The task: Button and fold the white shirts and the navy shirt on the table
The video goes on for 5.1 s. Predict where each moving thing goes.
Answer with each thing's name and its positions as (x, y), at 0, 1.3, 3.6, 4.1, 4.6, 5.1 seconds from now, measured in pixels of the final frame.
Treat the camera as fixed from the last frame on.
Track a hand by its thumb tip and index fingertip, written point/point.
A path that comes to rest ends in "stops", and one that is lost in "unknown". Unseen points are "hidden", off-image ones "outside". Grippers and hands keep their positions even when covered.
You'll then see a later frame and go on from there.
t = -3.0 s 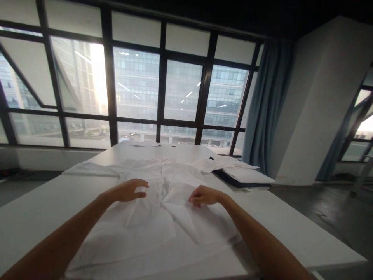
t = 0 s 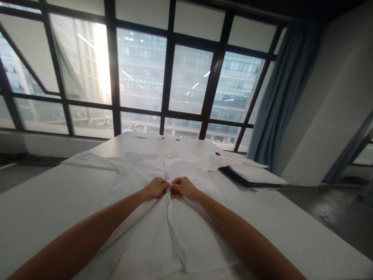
white long-sleeved button-up shirt: (168, 201) (168, 202) (171, 190) stops
left hand: (170, 184)/(167, 192) (167, 181)/(167, 188) (168, 168)/(167, 169) (171, 168)/(168, 171) unknown
right hand: (170, 186)/(171, 187) (171, 187)/(170, 188) (171, 169)/(171, 170) (174, 167)/(173, 171) stops

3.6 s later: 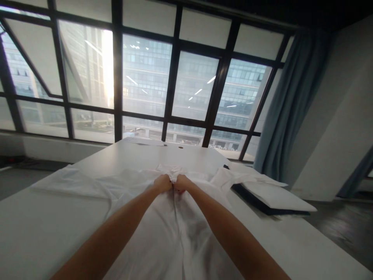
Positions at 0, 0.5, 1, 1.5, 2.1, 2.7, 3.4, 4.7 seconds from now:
right hand: (175, 187)/(174, 187) (178, 184)/(177, 189) (176, 182)/(175, 187) (177, 184)/(175, 189) (176, 186)/(176, 188) (176, 185)/(175, 188) (177, 185)/(176, 187) (183, 167)/(180, 167)

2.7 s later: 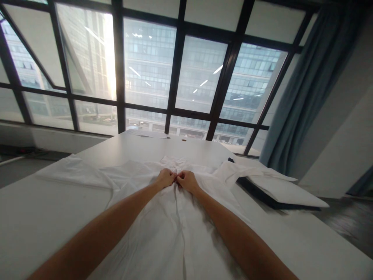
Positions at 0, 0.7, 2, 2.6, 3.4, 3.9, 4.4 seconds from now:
white long-sleeved button-up shirt: (177, 209) (177, 209) (176, 200) (176, 200) (176, 204) stops
left hand: (176, 173)/(174, 182) (175, 173)/(175, 177) (166, 159)/(172, 156) (163, 157)/(165, 160) (165, 161)/(163, 158) (167, 161)/(166, 153) (167, 155)/(166, 152)
right hand: (178, 177)/(176, 179) (179, 176)/(178, 178) (186, 159)/(183, 159) (191, 163)/(189, 165) (192, 161)/(193, 169) (196, 162)/(196, 165) unknown

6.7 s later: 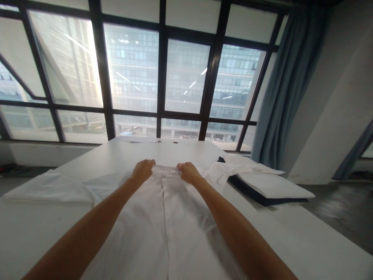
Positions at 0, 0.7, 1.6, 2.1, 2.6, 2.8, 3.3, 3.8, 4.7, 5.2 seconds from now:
white long-sleeved button-up shirt: (164, 212) (164, 211) (164, 211) (164, 210) (164, 210) (164, 209) (164, 211) (166, 211) (166, 222) (162, 205)
left hand: (149, 167)/(154, 167) (156, 161)/(156, 162) (170, 174)/(167, 174) (169, 178)/(163, 177) (168, 175)/(165, 176) (167, 176)/(164, 174) (156, 165)/(155, 165) (154, 169)/(159, 164) (127, 177)/(128, 172) (133, 168)/(135, 164)
right hand: (184, 172)/(179, 172) (186, 173)/(176, 172) (182, 172)/(181, 168) (184, 176)/(184, 170) (183, 167)/(184, 167) (187, 169)/(186, 168) (178, 183)/(175, 169) (177, 179)/(178, 178) unknown

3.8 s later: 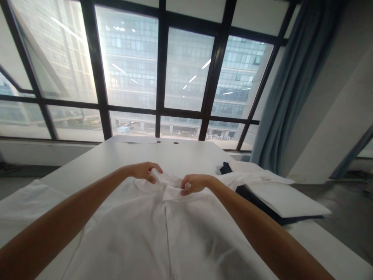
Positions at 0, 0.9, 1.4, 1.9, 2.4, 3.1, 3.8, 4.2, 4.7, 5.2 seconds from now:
white long-sleeved button-up shirt: (167, 224) (166, 232) (163, 213) (162, 210) (160, 213) (163, 213) (162, 217) (162, 217) (162, 214) (161, 221)
left hand: (155, 183)/(160, 175) (124, 189)/(125, 181) (131, 177)/(132, 172) (151, 164)/(149, 164) (152, 162)/(153, 158) (162, 175)/(161, 168) (161, 173)/(161, 168) (143, 181)/(144, 177) (79, 186)/(84, 185) (93, 169)/(98, 167)

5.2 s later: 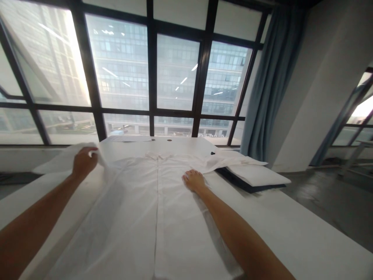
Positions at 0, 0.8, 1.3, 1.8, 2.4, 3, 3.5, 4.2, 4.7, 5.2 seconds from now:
white long-sleeved button-up shirt: (158, 202) (157, 212) (157, 219) (161, 206) (161, 206) (161, 201) (158, 214) (152, 225) stops
left hand: (97, 157)/(101, 157) (124, 178)/(128, 175) unknown
right hand: (185, 176)/(187, 175) (178, 193)/(184, 193) (196, 232)/(195, 206) (178, 226)/(172, 199) (208, 164)/(209, 164) (233, 158)/(235, 158) (175, 163)/(172, 164) (174, 191)/(172, 189) (181, 203)/(174, 196) (182, 192)/(180, 188)

